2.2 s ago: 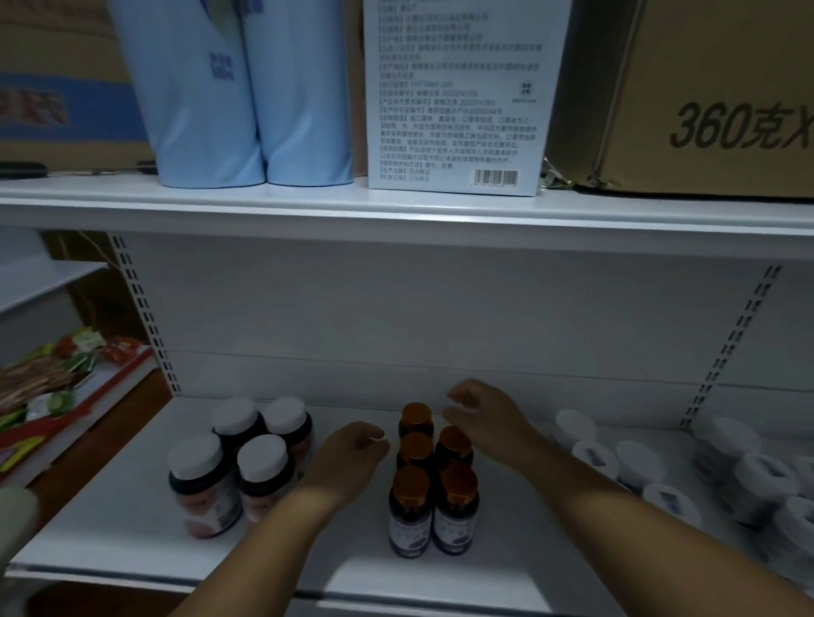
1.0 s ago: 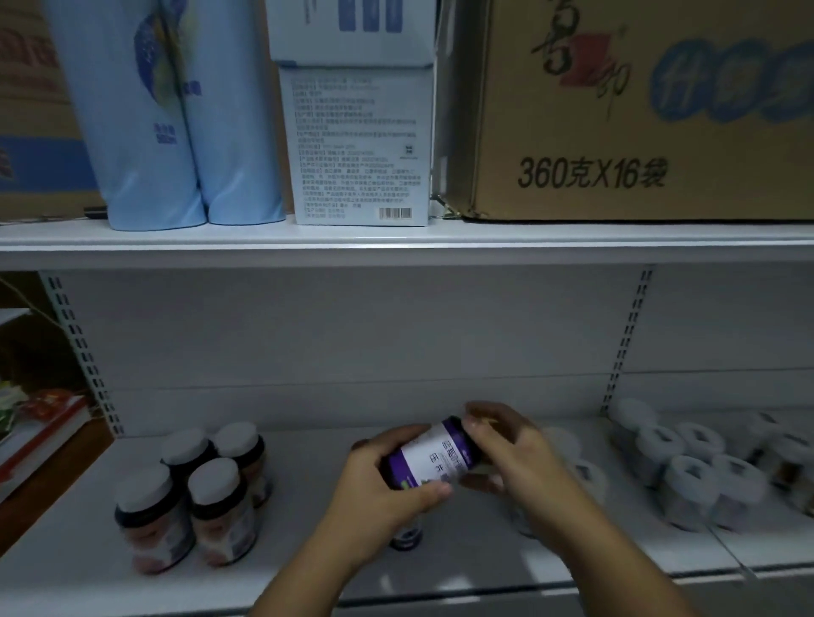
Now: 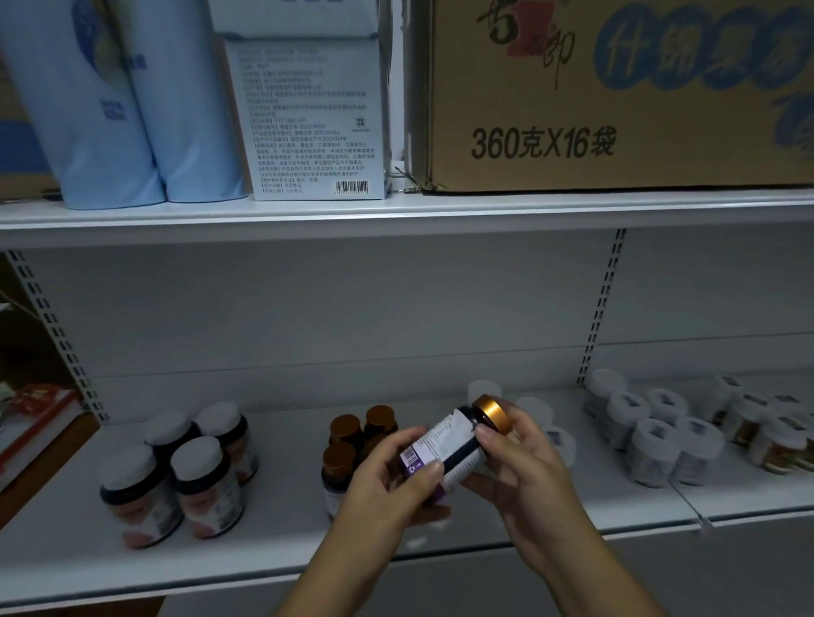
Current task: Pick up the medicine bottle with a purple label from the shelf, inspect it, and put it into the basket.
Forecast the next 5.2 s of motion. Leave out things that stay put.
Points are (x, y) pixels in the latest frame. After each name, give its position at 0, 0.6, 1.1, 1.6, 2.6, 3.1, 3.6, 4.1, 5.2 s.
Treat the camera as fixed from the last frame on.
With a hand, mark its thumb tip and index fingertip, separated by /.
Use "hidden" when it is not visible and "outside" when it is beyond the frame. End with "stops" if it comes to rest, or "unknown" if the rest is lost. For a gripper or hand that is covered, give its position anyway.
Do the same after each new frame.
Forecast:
dark medicine bottle with purple label and orange cap: (449, 448) (450, 455) (464, 473) (646, 530) hidden hidden hidden hidden hidden
left hand: (457, 472)/(438, 428) (455, 497)/(435, 442) (473, 512)/(458, 453) (629, 516)/(640, 524) unknown
right hand: (459, 439)/(467, 402) (479, 455)/(466, 404) (470, 497)/(475, 420) (655, 476)/(624, 492) unknown

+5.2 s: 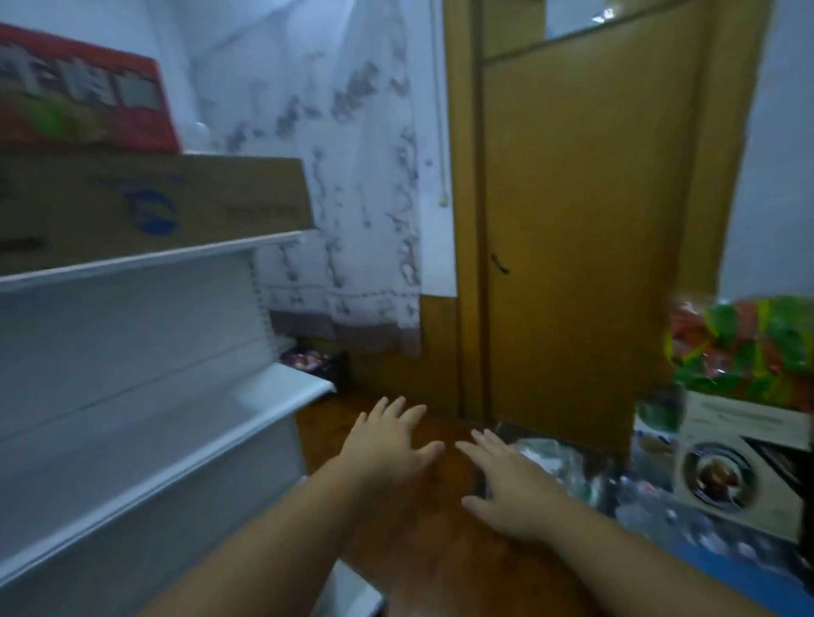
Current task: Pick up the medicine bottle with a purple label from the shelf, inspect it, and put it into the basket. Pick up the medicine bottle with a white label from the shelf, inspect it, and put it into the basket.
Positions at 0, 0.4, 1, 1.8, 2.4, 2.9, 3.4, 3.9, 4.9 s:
left hand: (444, 433)/(426, 392) outside outside outside unknown
right hand: (452, 489)/(451, 429) outside outside outside outside outside outside outside outside

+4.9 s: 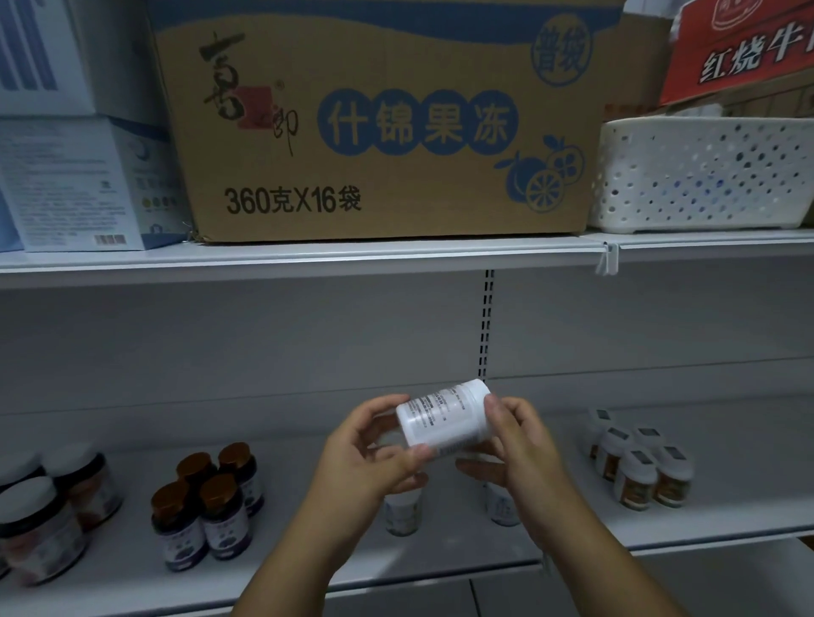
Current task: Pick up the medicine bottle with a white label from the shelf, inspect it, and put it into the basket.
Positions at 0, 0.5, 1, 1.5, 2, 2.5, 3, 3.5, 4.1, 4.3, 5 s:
white medicine bottle with white and gold label: (445, 419) (443, 431) (448, 443) (441, 444) (416, 443) (376, 454) (333, 462) (338, 486) (359, 505) stops
white medicine bottle with white and gold label: (403, 509) (403, 509) (403, 509) (403, 509) (403, 509) (403, 509) (403, 509) (403, 509) (397, 497) (400, 450) (439, 426)
left hand: (432, 457)/(416, 403) (443, 482)/(424, 422) (455, 492)/(430, 432) (446, 504)/(435, 435) (445, 497)/(404, 438) (407, 497)/(381, 450) (360, 491)/(343, 474) (370, 517)/(349, 500) (370, 477)/(351, 440) (380, 447)/(373, 432) (423, 460)/(410, 418)
right hand: (474, 396)/(467, 412) (465, 406)/(465, 414) (483, 421)/(460, 420) (453, 469)/(470, 405) (430, 402)/(427, 414) (391, 414)/(396, 419) (344, 457)/(342, 433) (376, 480)/(374, 477) (390, 484)/(411, 465) (409, 425)/(431, 435) (477, 408)/(468, 411)

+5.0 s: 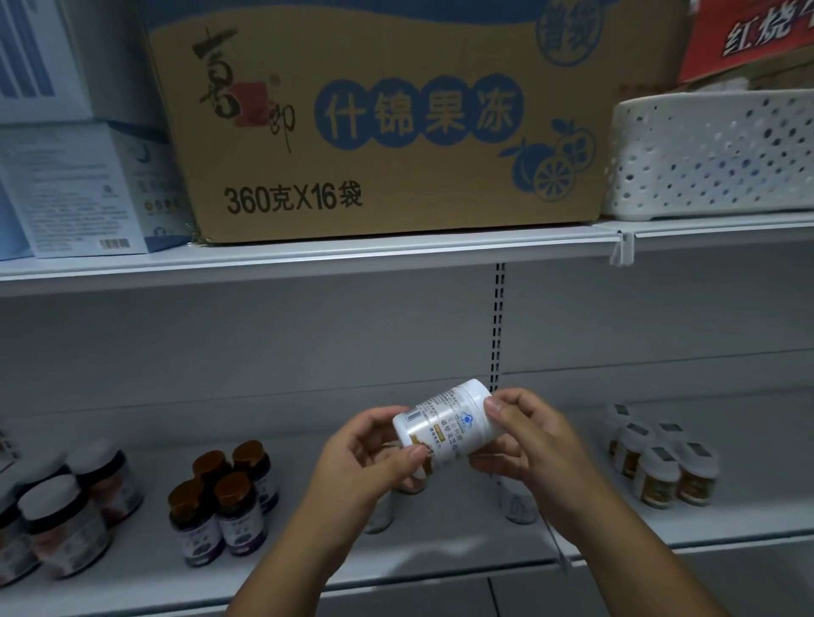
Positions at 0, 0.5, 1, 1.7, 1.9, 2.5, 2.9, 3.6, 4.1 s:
white medicine bottle with white and gold label: (446, 426) (446, 436) (460, 443) (448, 444) (448, 448) (447, 451) (439, 473) (444, 496) (432, 482)
left hand: (430, 461)/(418, 418) (397, 411)/(436, 449) (453, 475)/(432, 431) (444, 493)/(429, 429) (443, 484)/(423, 420) (443, 493)/(420, 423) (443, 509)/(425, 456) (440, 459)/(430, 461) (459, 514)/(423, 473)
right hand: (485, 407)/(477, 409) (479, 396)/(462, 430) (468, 415)/(457, 424) (468, 419)/(455, 420) (463, 442)/(455, 414) (481, 458)/(462, 415) (432, 514)/(434, 422) (430, 439)/(421, 480) (435, 459)/(430, 436)

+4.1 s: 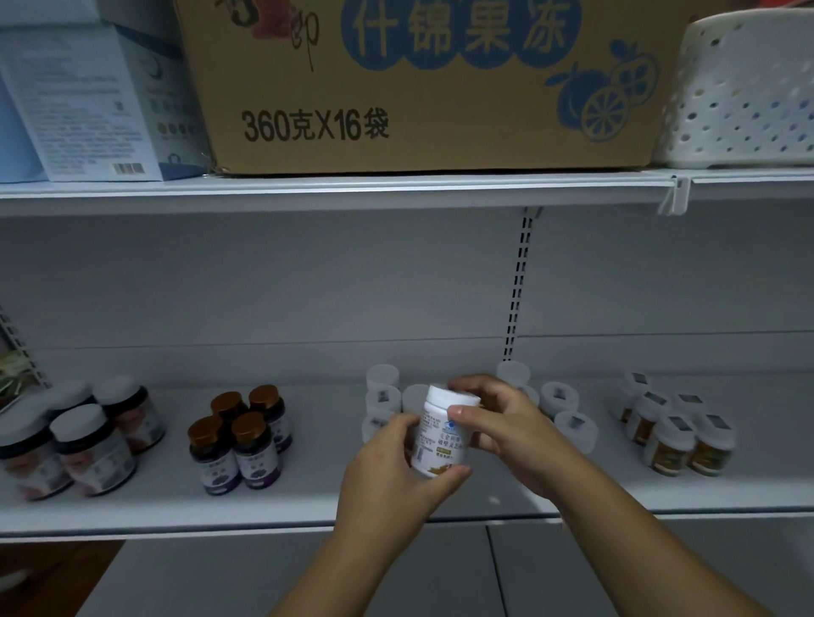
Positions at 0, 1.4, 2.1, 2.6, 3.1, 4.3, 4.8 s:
white medicine bottle with white and gold label: (444, 433) (426, 452) stops
white medicine bottle with white and gold label: (383, 403) (378, 407) (422, 400) (464, 396) (457, 379) (450, 376) (451, 385)
left hand: (471, 464)/(437, 423) (342, 405)/(332, 373) (404, 440)/(403, 398) (449, 428)/(434, 378) (439, 392)/(428, 344) (433, 427)/(424, 358) (452, 428)/(431, 351)
right hand: (449, 411)/(445, 388) (365, 395)/(381, 386) (450, 349)/(439, 371) (491, 382)/(486, 379) (485, 352)/(475, 360) (480, 359)/(469, 358) (480, 364)/(466, 361)

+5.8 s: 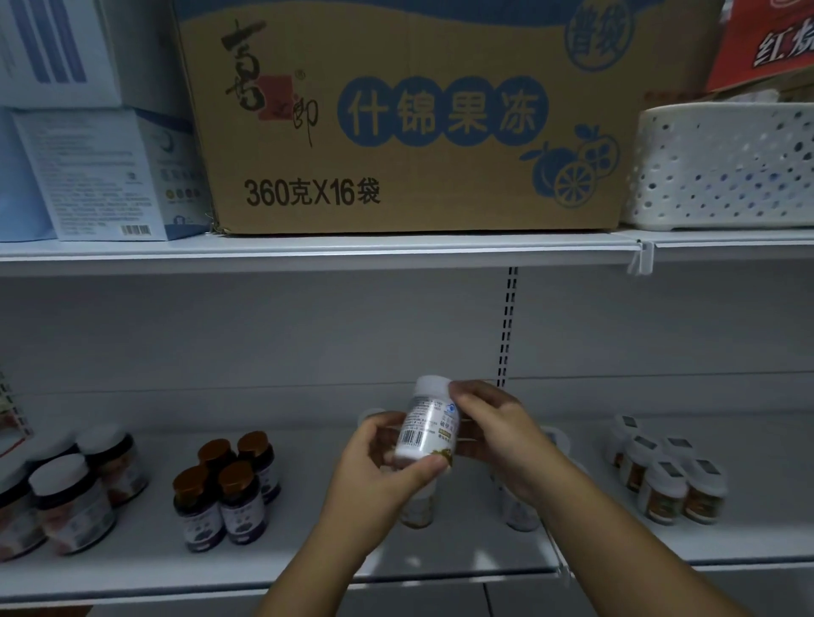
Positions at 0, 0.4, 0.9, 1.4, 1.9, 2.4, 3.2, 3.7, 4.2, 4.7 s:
white medicine bottle with white and gold label: (429, 424) (432, 420) (377, 398) (361, 427) (366, 451) (375, 445) hidden hidden hidden hidden
white medicine bottle with white and gold label: (407, 446) (407, 446) (407, 446) (407, 446) (409, 443) (412, 439) (439, 402) (417, 417) (426, 426) (435, 432)
left hand: (445, 467)/(416, 422) (434, 456)/(414, 418) (360, 368)/(360, 382) (357, 403)/(349, 419) (372, 441)/(358, 459) (355, 421)/(346, 438) (408, 406)/(425, 406) (392, 405)/(413, 403) (403, 410)/(428, 440) (420, 424)/(429, 428)
right hand: (444, 388)/(437, 397) (447, 387)/(443, 386) (376, 383)/(386, 373) (363, 415)/(369, 404) (381, 440)/(393, 460) (399, 446)/(409, 421) (462, 365)/(447, 368) (417, 442)/(426, 382) (452, 393)/(447, 413) (451, 415)/(453, 408)

